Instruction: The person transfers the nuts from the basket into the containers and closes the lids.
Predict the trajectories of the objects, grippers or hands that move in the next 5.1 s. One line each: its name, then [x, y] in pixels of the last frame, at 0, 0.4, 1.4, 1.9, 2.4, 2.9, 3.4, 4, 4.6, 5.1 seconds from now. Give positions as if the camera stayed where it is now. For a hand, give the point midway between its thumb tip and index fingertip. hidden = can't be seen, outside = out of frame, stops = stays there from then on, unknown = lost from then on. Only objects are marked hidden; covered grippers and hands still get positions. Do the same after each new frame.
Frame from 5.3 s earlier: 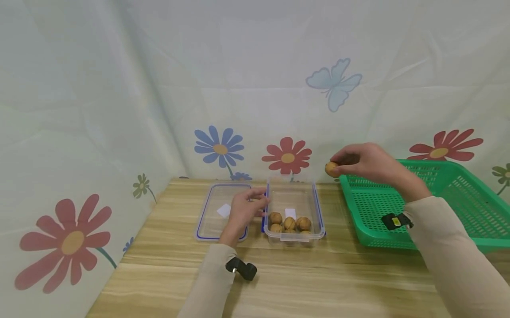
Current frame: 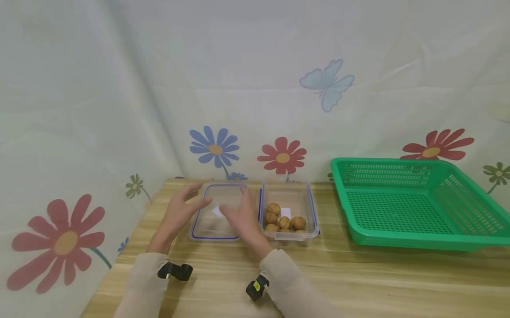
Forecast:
clear plastic lid with blue seal: [219, 212] [219, 212] [208, 213] [204, 205] [216, 199] [241, 196] [265, 195] [279, 197] [286, 191] [292, 180]
left hand: [202, 190] [199, 195] [186, 203] [179, 195] [189, 188] [212, 186] [235, 185] [248, 188] [254, 183] [255, 176]
right hand: [227, 193] [229, 202] [231, 205] [227, 198] [240, 191] [265, 188] [287, 187] [300, 188] [309, 180] [312, 175]

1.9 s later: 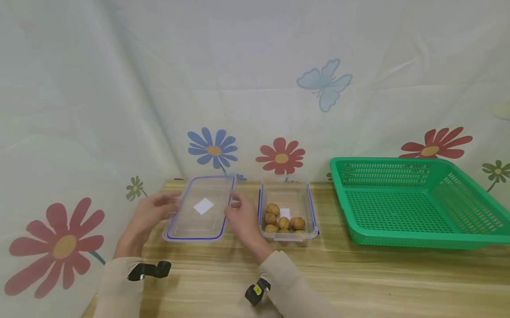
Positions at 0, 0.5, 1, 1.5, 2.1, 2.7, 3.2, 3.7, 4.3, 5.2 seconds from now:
clear plastic lid with blue seal: [202, 207] [214, 201] [240, 197] [264, 195] [278, 197] [285, 192] [291, 180] [288, 172] [287, 176] [286, 191]
left hand: [177, 196] [187, 189] [211, 187] [234, 186] [247, 189] [253, 184] [254, 176] [254, 173] [254, 173] [258, 181]
right hand: [226, 199] [239, 192] [264, 189] [286, 187] [299, 189] [308, 180] [311, 175] [311, 174] [310, 173] [305, 182]

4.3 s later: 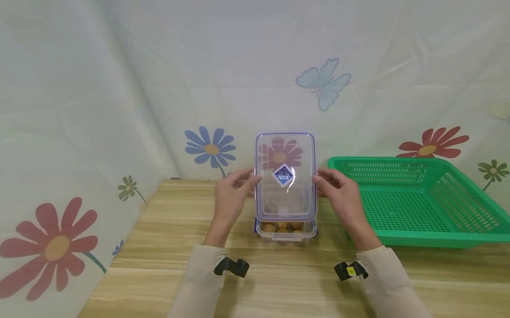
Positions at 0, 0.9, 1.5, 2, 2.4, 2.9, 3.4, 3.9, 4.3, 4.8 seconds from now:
clear plastic lid with blue seal: [285, 176] [284, 190] [284, 198] [283, 200] [281, 202] stops
left hand: [253, 172] [256, 181] [258, 189] [257, 191] [254, 191] [254, 192] [253, 192] [251, 192] [250, 195] [250, 196]
right hand: [308, 173] [303, 181] [301, 188] [299, 191] [297, 192] [297, 193] [297, 194] [298, 196] [297, 200] [295, 201]

